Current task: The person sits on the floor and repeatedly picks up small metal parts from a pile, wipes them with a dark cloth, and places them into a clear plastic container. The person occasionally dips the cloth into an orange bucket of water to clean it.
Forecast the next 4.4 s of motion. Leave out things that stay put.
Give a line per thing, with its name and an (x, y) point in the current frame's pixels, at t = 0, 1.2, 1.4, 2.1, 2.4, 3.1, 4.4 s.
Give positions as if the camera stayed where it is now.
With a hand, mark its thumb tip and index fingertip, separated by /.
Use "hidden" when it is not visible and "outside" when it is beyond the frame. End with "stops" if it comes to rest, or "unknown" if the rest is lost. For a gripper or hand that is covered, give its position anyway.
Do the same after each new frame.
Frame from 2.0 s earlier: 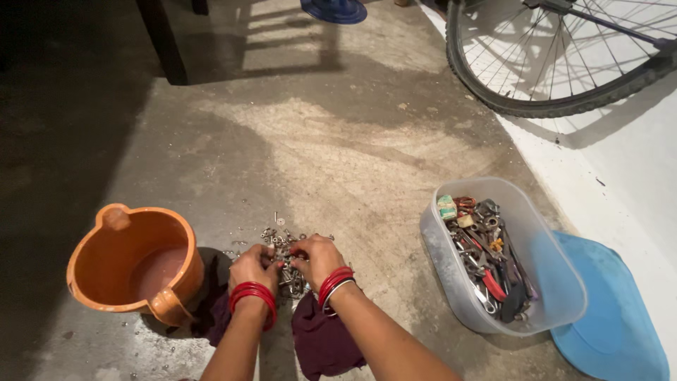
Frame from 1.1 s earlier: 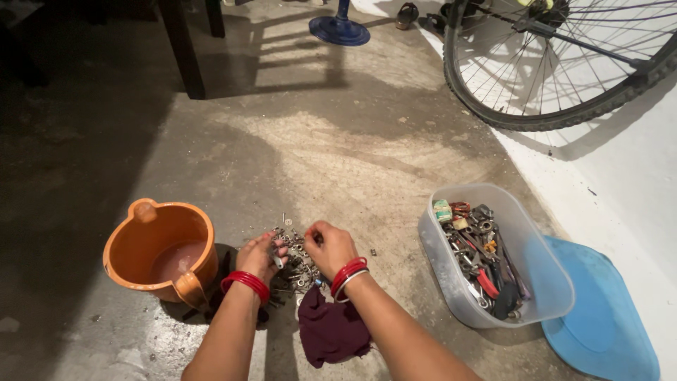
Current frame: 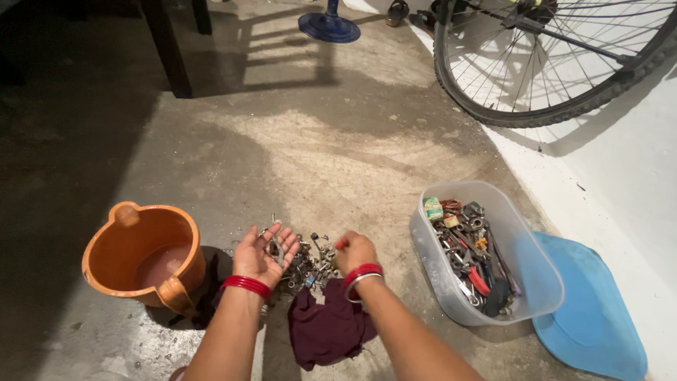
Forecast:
dark purple wet rag: (210, 303) (210, 303) (210, 303) (210, 303) (210, 303) (304, 186) (306, 180)
handful of metal parts with flat silver piece: (276, 250) (269, 250) (278, 248) (280, 257) (223, 230) (240, 215) (286, 217)
left hand: (254, 228)/(280, 225) (253, 227)/(272, 225) (253, 227)/(281, 222) (270, 226)/(280, 225) (218, 206)/(231, 207) (230, 190)/(236, 179) (268, 193)/(274, 189)
right hand: (344, 252)/(340, 248) (304, 221)/(300, 221) (302, 216)/(299, 212) (271, 230)/(267, 225) (273, 226)/(271, 224) (312, 171)/(309, 169) (321, 153)/(302, 153)

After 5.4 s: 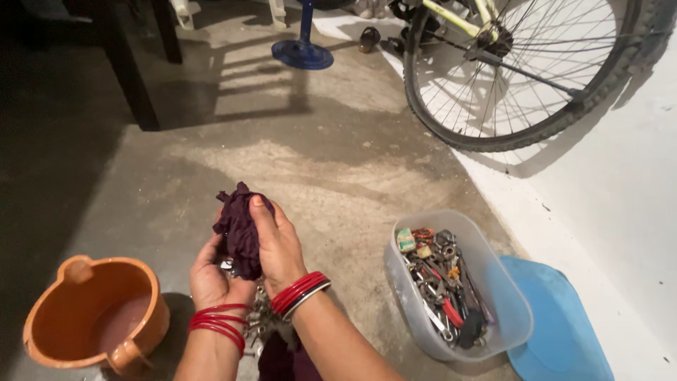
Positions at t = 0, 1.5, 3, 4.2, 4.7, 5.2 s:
dark purple wet rag: (240, 228) (184, 275) (176, 304) (215, 354) (175, 345) (175, 345)
maroon cloth: (288, 361) (288, 361) (288, 361) (288, 361) outside (276, 268)
handful of metal parts with flat silver piece: (227, 265) hidden hidden (177, 268) (205, 264) (227, 268)
left hand: (218, 233)/(228, 218) (186, 245)/(205, 220) (196, 257)/(213, 237) (155, 240)/(173, 254) (172, 250)/(197, 236) (198, 252)/(224, 225)
right hand: (258, 199)/(242, 198) (184, 286)/(200, 242) (179, 330)/(190, 294) (220, 313)/(207, 310) (290, 371)/(280, 354) (307, 237)/(302, 219)

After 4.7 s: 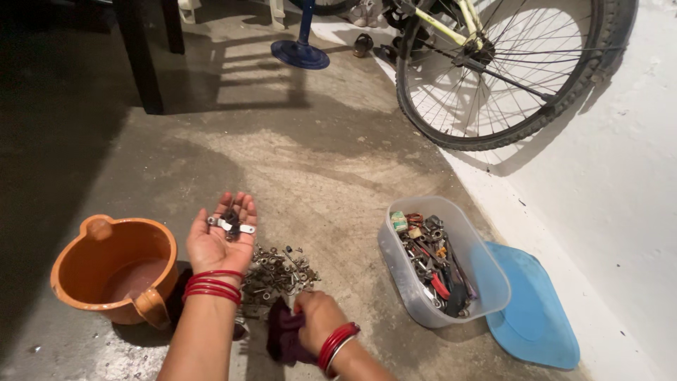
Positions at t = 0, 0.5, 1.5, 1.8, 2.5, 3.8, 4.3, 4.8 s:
maroon cloth: (290, 333) (327, 201) (285, 214) (293, 214) (278, 220) (364, 302) stops
handful of metal parts with flat silver piece: (232, 223) (253, 226) hidden hidden hidden (279, 229) (322, 233) (344, 218)
left hand: (204, 208)/(227, 197) (230, 209)/(253, 188) (276, 213)/(288, 200) (283, 230)/(295, 220) (262, 218)/(278, 204) (268, 206)/(286, 192) (281, 194)/(294, 180) (300, 175)/(324, 165)
right hand: (303, 325)/(294, 310) (336, 190)/(330, 178) (277, 222)/(280, 206) (291, 207)/(297, 199) (280, 219)/(293, 193) (343, 203)/(330, 197) (342, 209)/(315, 202) (360, 203)/(346, 194)

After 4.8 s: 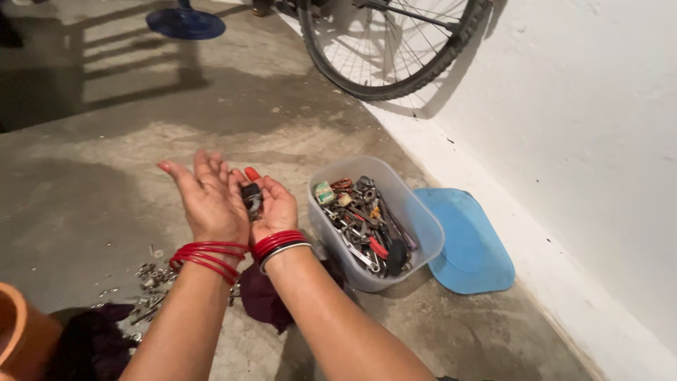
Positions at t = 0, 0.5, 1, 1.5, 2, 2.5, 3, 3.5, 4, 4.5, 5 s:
handful of metal parts with flat silver piece: (252, 199) (341, 208) hidden hidden hidden hidden hidden hidden hidden hidden hidden
left hand: (157, 169)/(203, 147) (293, 167)/(325, 161) (350, 196)/(378, 199) (340, 189)/(370, 190) (268, 174)/(318, 151) (112, 188)/(181, 142) (20, 232)/(81, 205) (118, 276)/(122, 272) (149, 268)/(145, 263) (170, 266)/(167, 258) (161, 268)/(161, 262)
right hand: (265, 179)/(247, 172) (344, 188)/(340, 185) (391, 205)/(386, 201) (412, 175)/(401, 174) (410, 176)/(372, 148) (301, 145)/(245, 123) (161, 175)/(115, 180) (177, 241)/(174, 234) (181, 265)/(176, 261) (180, 263)/(181, 255) (190, 252)/(193, 248)

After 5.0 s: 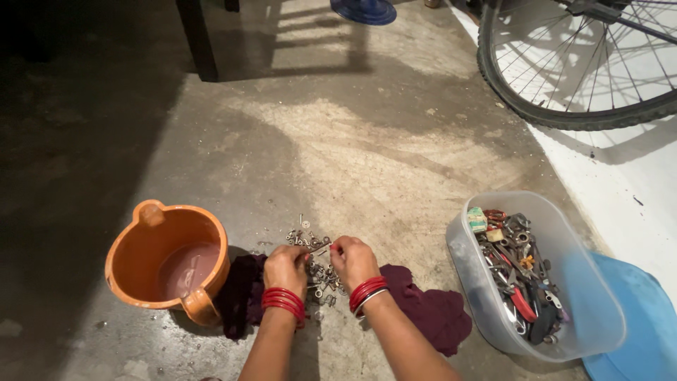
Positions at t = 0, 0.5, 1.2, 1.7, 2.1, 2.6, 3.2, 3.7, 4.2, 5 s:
handful of dark nuts and bolts: hidden hidden hidden hidden hidden (334, 238) (317, 247) (305, 253) (303, 251) (319, 254)
left hand: (305, 255)/(306, 250) (313, 243)/(315, 239) (319, 241)/(317, 241) (320, 242)/(321, 242) (321, 245)/(332, 237) (329, 244)/(335, 227) (319, 217)/(331, 228) (311, 234)/(313, 226) (302, 233)/(309, 233) (319, 234)/(332, 232)
right hand: (333, 250)/(335, 247) (350, 236)/(352, 234) (344, 246)/(350, 243) (347, 253)/(347, 246) (353, 241)/(360, 240) (345, 230)/(335, 221) (366, 225)/(359, 222) (361, 278)/(357, 266) (357, 264)/(360, 255) (358, 240)/(350, 234)

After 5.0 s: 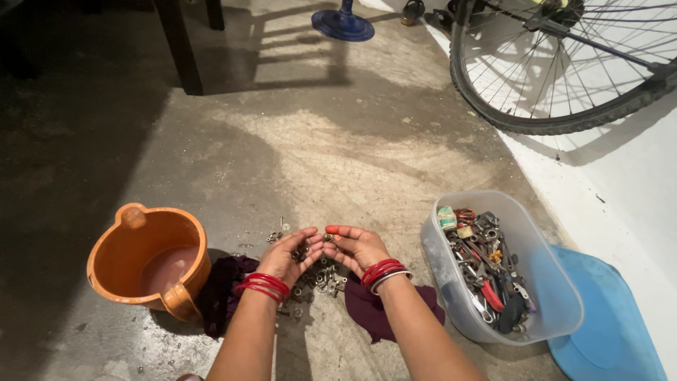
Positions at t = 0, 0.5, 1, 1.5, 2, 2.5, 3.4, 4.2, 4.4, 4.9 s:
dark purple wet rag: (225, 293) (225, 293) (225, 293) (225, 293) (225, 293) (225, 293) (225, 293) (312, 217) (328, 178) (310, 180)
handful of dark nuts and bolts: (301, 251) (322, 236) (310, 235) (316, 232) (314, 240) (312, 249) (261, 225) (244, 205) (256, 202) hidden
left hand: (301, 232)/(313, 230) (314, 235)/(319, 230) (304, 232)/(307, 229) (307, 234)/(308, 227) (305, 239)/(309, 231) (307, 228)/(316, 227) (259, 211)/(264, 204) (239, 191)/(241, 184) (253, 180)/(259, 175) (300, 188)/(319, 176)
right hand: (337, 236)/(330, 231) (336, 237)/(329, 230) (325, 232)/(321, 225) (329, 225)/(323, 226) (326, 237)/(319, 239) (325, 235)/(324, 236) (291, 250)/(289, 244) (339, 196)/(325, 192) (346, 137)/(342, 137) (299, 184)/(309, 147)

